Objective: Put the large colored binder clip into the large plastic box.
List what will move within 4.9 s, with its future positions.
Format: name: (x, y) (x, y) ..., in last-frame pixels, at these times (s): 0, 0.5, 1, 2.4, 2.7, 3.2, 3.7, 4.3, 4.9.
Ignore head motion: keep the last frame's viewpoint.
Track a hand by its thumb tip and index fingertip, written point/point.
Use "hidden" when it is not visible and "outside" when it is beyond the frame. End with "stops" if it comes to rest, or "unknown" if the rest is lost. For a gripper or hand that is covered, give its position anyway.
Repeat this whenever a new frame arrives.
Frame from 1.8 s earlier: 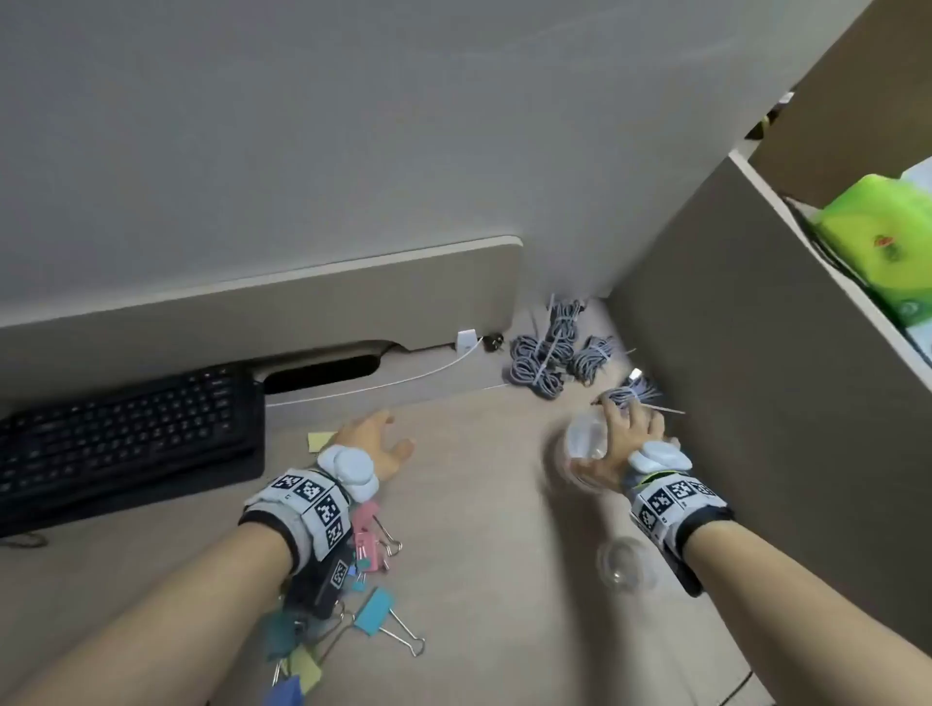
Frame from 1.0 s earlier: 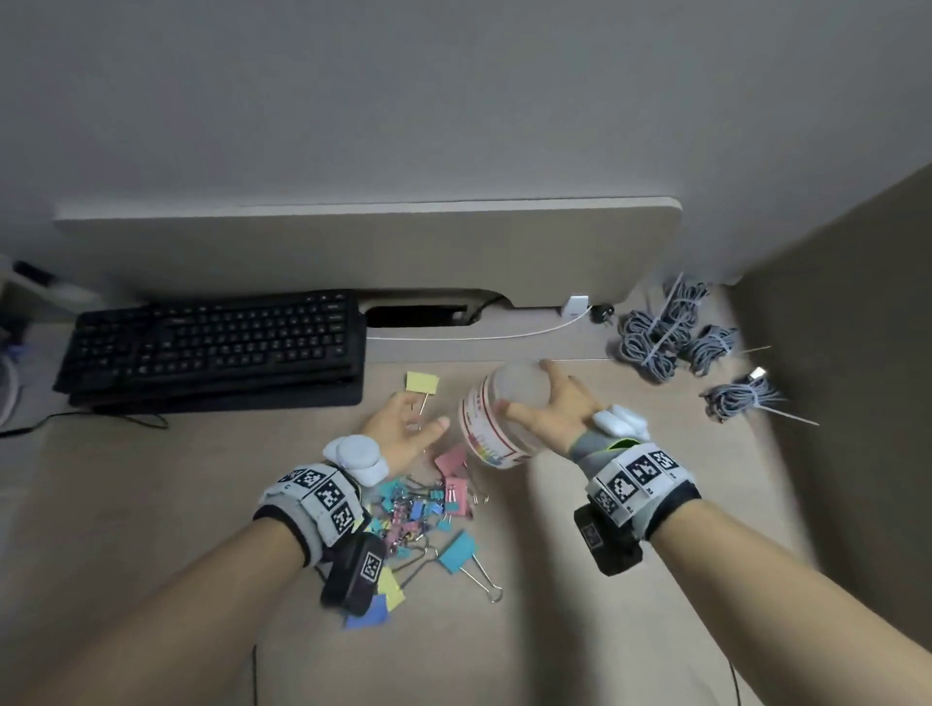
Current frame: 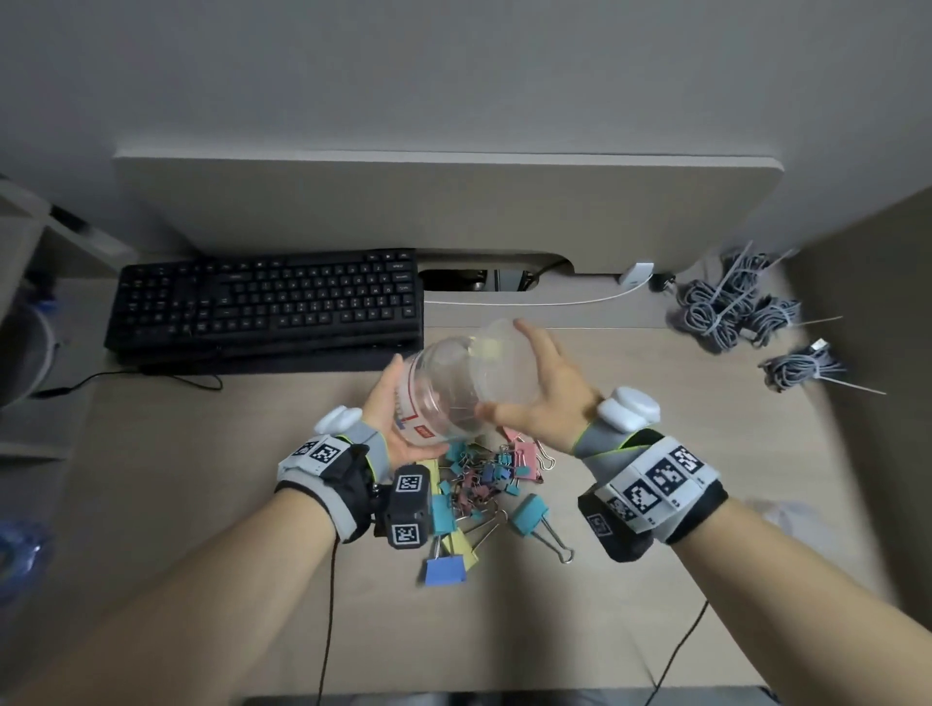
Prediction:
large clear plastic box: (441, 390) (420, 402) (413, 409) (422, 426) (412, 422) (394, 435) (411, 419) (419, 412) (374, 408)
round translucent plastic lid: (505, 371) (598, 421) (592, 427) stops
large pink binder clip: (526, 460) (526, 460) (523, 457) (444, 420) (422, 421) (404, 434) (417, 418) (402, 411) (388, 404)
large pink binder clip: (514, 434) (514, 434) (514, 434) (514, 434) (514, 434) (506, 407) (495, 373) (404, 399) (353, 396)
left hand: (407, 355)/(440, 388) (379, 371)/(419, 399) (368, 376)/(407, 404) (381, 394)/(424, 420) (356, 396)/(405, 413) (340, 410)/(387, 428) (357, 394)/(403, 413) (377, 384)/(428, 411) (320, 383)/(365, 400)
right hand: (476, 408)/(515, 322) (561, 457)/(609, 411) (535, 443)/(530, 438) (444, 411)/(442, 382) (511, 391)/(497, 385) (494, 431)/(517, 408) (480, 366)/(500, 359) (416, 395)/(420, 390) (468, 358)/(485, 334)

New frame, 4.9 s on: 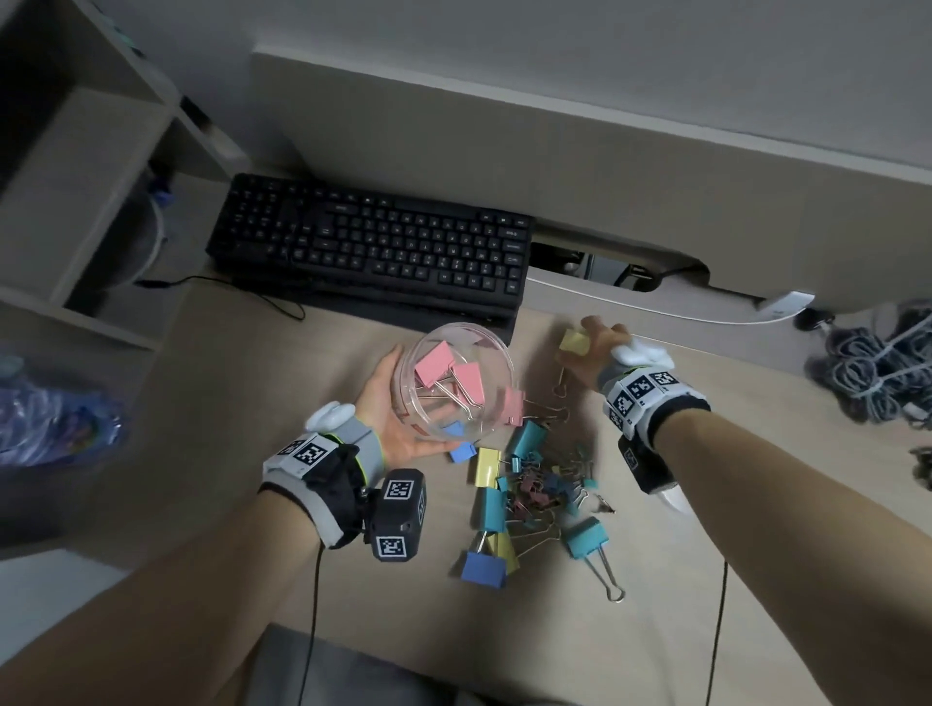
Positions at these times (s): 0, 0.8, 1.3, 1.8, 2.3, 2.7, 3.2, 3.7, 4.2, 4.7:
large clear plastic box: (453, 383) (434, 391) (426, 393) (410, 393) (448, 384) (449, 387) (451, 393) (453, 384) (462, 385) (407, 386)
large pink binder clip: (467, 383) (448, 392) (440, 395) (422, 395) (454, 386) hidden hidden hidden hidden (424, 392)
large pink binder clip: (434, 364) (416, 372) (407, 376) (390, 375) (428, 364) hidden hidden hidden hidden (376, 390)
large pink binder clip: (511, 406) (511, 406) (511, 406) (508, 380) (502, 339) (436, 379) (447, 373) (452, 368) (462, 366) (395, 372)
large yellow binder clip: (575, 342) (580, 380) (540, 393) (533, 378) (523, 356) (457, 398) (474, 374) (445, 409) (462, 418) (400, 417)
left hand: (405, 344)/(444, 371) (389, 350)/(428, 383) (379, 354)/(421, 387) (361, 356)/(403, 386) (398, 341)/(437, 383) (414, 347)/(468, 382) (408, 353)/(470, 392) (408, 345)/(468, 384) (417, 344)/(473, 384) (351, 358)/(403, 389)
right hand: (562, 353)/(586, 330) (570, 382)/(597, 376) (528, 400)/(544, 382) (519, 411)/(537, 386) (491, 365)/(515, 324) (442, 421)/(441, 355) (437, 403)/(458, 351) (474, 384)/(470, 360) (474, 402)/(443, 401) (500, 412)/(503, 394)

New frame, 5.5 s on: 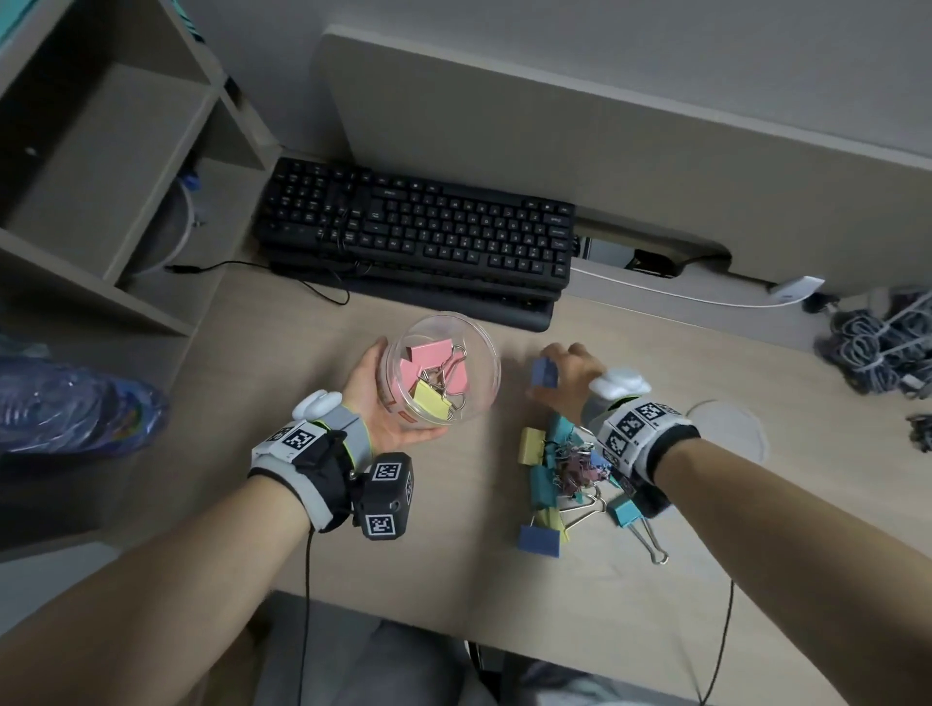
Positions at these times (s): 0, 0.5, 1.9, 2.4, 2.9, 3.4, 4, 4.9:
large clear plastic box: (440, 370) (474, 379) (515, 372) (530, 368) stops
large pink binder clip: (456, 376) (490, 385) (527, 379) hidden hidden hidden hidden hidden
large pink binder clip: (409, 373) (445, 382) hidden hidden hidden hidden hidden hidden
large pink binder clip: (431, 354) (467, 361) (506, 355) (519, 350) hidden hidden hidden hidden
large yellow binder clip: (431, 400) (467, 410) (504, 402) (524, 400) (520, 398) (521, 389) (520, 393) hidden
large blue binder clip: (543, 373) hidden (677, 326) (585, 342) (604, 324) (583, 370) (562, 382) (549, 396)
large teal binder clip: (561, 431) (558, 435) (644, 342) (564, 352) (527, 346) (531, 344) (534, 342) (526, 344)
left hand: (388, 338)/(433, 369) (426, 345)/(469, 380) (469, 334)/(501, 372) (485, 330)/(530, 371) stops
right hand: (528, 394)/(540, 364) (572, 443)/(555, 412) (641, 327)/(647, 328) (559, 358)/(573, 339) (554, 312)/(587, 322) (553, 312)/(600, 348) (564, 370)/(564, 361) (581, 347)/(554, 344)

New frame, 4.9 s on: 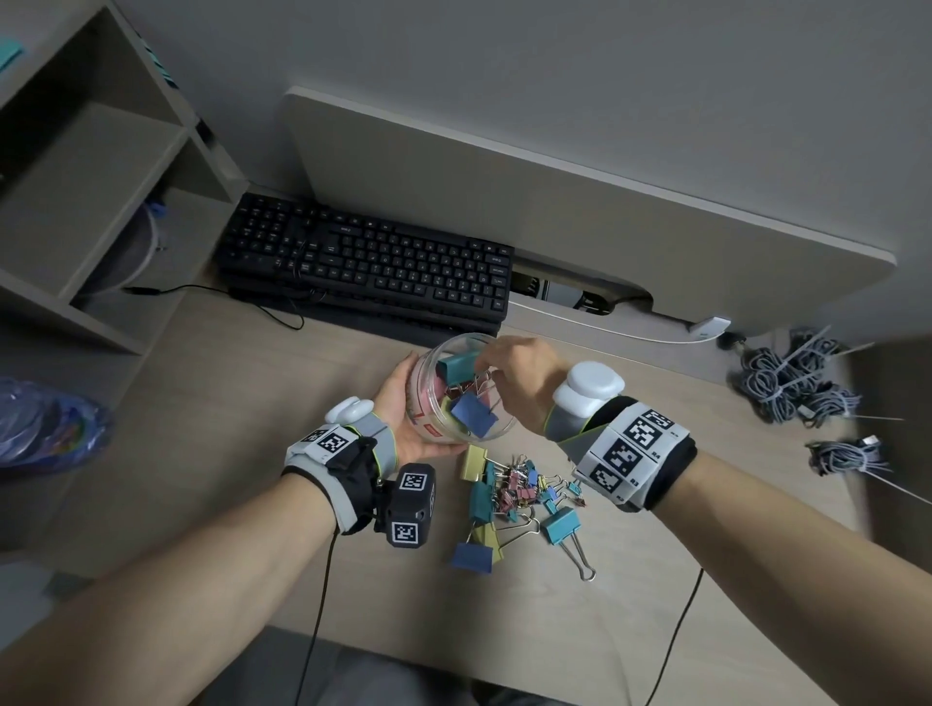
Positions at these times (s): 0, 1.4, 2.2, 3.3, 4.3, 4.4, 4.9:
large clear plastic box: (462, 389) (467, 395) (483, 387) (565, 435) (572, 416) (571, 414) (563, 410)
large yellow binder clip: hidden (459, 421) (466, 415) (553, 457) (555, 436) (552, 434) (546, 430)
large blue binder clip: (473, 415) (486, 431) (501, 413) (579, 464) (580, 444) (579, 442) (574, 435)
large teal binder clip: (457, 368) (470, 367) (477, 365) (573, 419) (580, 402) (579, 400) (572, 395)
large yellow binder clip: (475, 463) (475, 463) (475, 463) hidden (475, 504) (475, 506) (475, 480)
left hand: (421, 354)/(463, 390) (433, 355)/(471, 393) (445, 351)/(482, 393) (460, 489)/(479, 453) (465, 515)/(475, 475) (476, 519)/(475, 473) (486, 506)/(475, 467)
right hand: (502, 372)/(479, 368) (480, 403)/(473, 402) (523, 364)/(537, 364) (600, 425)/(599, 429) (608, 408)/(605, 412) (608, 406)/(603, 411) (601, 400)/(599, 409)

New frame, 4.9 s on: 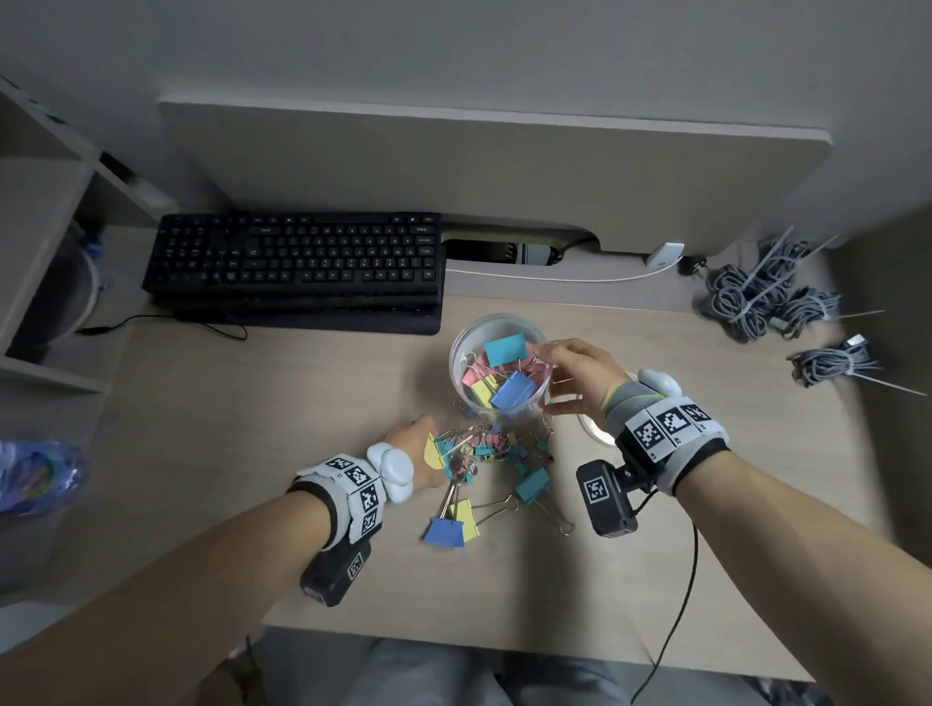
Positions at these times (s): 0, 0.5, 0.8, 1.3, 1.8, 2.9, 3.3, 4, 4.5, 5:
large clear plastic box: (499, 367) (490, 364) (489, 361) (503, 374) (520, 372) (518, 358) (524, 356) (557, 382) (597, 417) (579, 396)
large yellow binder clip: (485, 390) (477, 385) (475, 383) (493, 394) (504, 390) hidden hidden hidden hidden hidden
large blue binder clip: (514, 390) (505, 389) (502, 386) (517, 397) (528, 399) (514, 389) (519, 385) (555, 411) (591, 445) (574, 425)
large teal binder clip: (505, 349) (498, 347) (496, 344) (512, 357) (528, 353) (518, 338) (525, 335) (568, 364) (606, 400) (588, 379)
large yellow binder clip: (433, 453) (398, 423) (395, 429) (390, 407) (416, 355) (499, 353) (505, 352) (546, 385) (587, 420) (569, 401)
large teal binder clip: (446, 457) (413, 423) (409, 429) (411, 409) (443, 355) hidden hidden (526, 387) (562, 419) (545, 399)
large teal binder clip: (533, 485) (533, 485) (533, 485) (533, 485) (533, 485) (533, 485) (533, 485) (533, 485) (530, 493) (534, 425)
left hand: (445, 476)/(432, 440) (414, 446)/(407, 408) (409, 451)/(404, 413) (411, 432)/(403, 403) (447, 383)/(438, 347) (514, 374)/(503, 330) (521, 357)/(508, 349) (516, 473)/(526, 454) (518, 486)/(542, 456) (548, 446)/(516, 419)
right hand: (531, 348)/(539, 359) (522, 345)/(530, 354) (519, 343)/(530, 354) (531, 359)/(543, 362) (546, 367)/(561, 366) (544, 359)/(548, 358) (549, 353)/(555, 351) (590, 391)/(597, 380) (633, 433)/(634, 423) (617, 410)/(611, 399)

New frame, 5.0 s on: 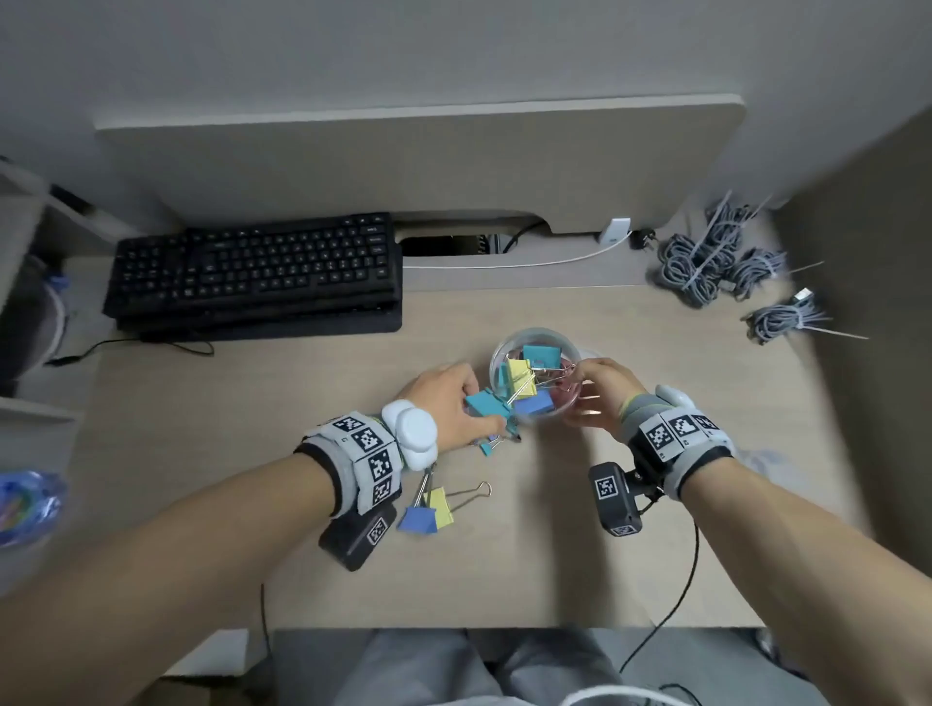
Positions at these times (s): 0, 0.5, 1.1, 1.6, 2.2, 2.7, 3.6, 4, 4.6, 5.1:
large clear plastic box: (534, 374) (506, 361) (476, 368) (452, 378) (467, 376) (475, 385) (461, 371) (455, 368) (458, 361) (458, 360)
large blue binder clip: (533, 402) (509, 401) (479, 401) (456, 408) (469, 407) (476, 415) hidden hidden hidden hidden
large teal binder clip: (542, 357) (508, 343) (481, 347) (457, 358) (473, 357) (479, 363) (459, 352) (454, 347) (461, 339) (462, 335)
large yellow binder clip: (521, 378) (496, 376) (463, 374) (441, 382) (456, 381) (462, 388) hidden hidden hidden hidden
large teal binder clip: (502, 380) (478, 380) (447, 380) (424, 388) (439, 386) (445, 394) hidden hidden hidden hidden
large teal binder clip: (488, 405) (515, 375) (499, 373) (476, 380) (492, 380) (497, 389) (483, 380) (481, 378) (482, 376) (488, 368)
large yellow binder clip: (440, 507) (440, 507) (440, 507) (438, 503) (447, 501) (430, 480) (456, 393) (452, 392) (454, 385) (461, 383)
large blue binder clip: (418, 520) (418, 520) (418, 520) hidden hidden hidden hidden (430, 357) (435, 353) (439, 350)
left hand: (502, 423)/(471, 400) (548, 386)/(505, 375) (438, 392)/(435, 395) (449, 526)/(427, 482) (442, 516)/(448, 474) (431, 491)/(427, 455) (459, 401)/(435, 396) (450, 370)/(453, 329) (445, 369)/(441, 348) (430, 327)/(407, 310)
right hand: (569, 383)/(568, 374) (539, 371)/(540, 360) (509, 369)/(515, 358) (486, 376)/(490, 367) (504, 379)/(507, 369) (509, 384)/(510, 375) (494, 372)/(496, 361) (486, 368)/(489, 358) (488, 364)/(494, 352) (496, 360)/(493, 347)

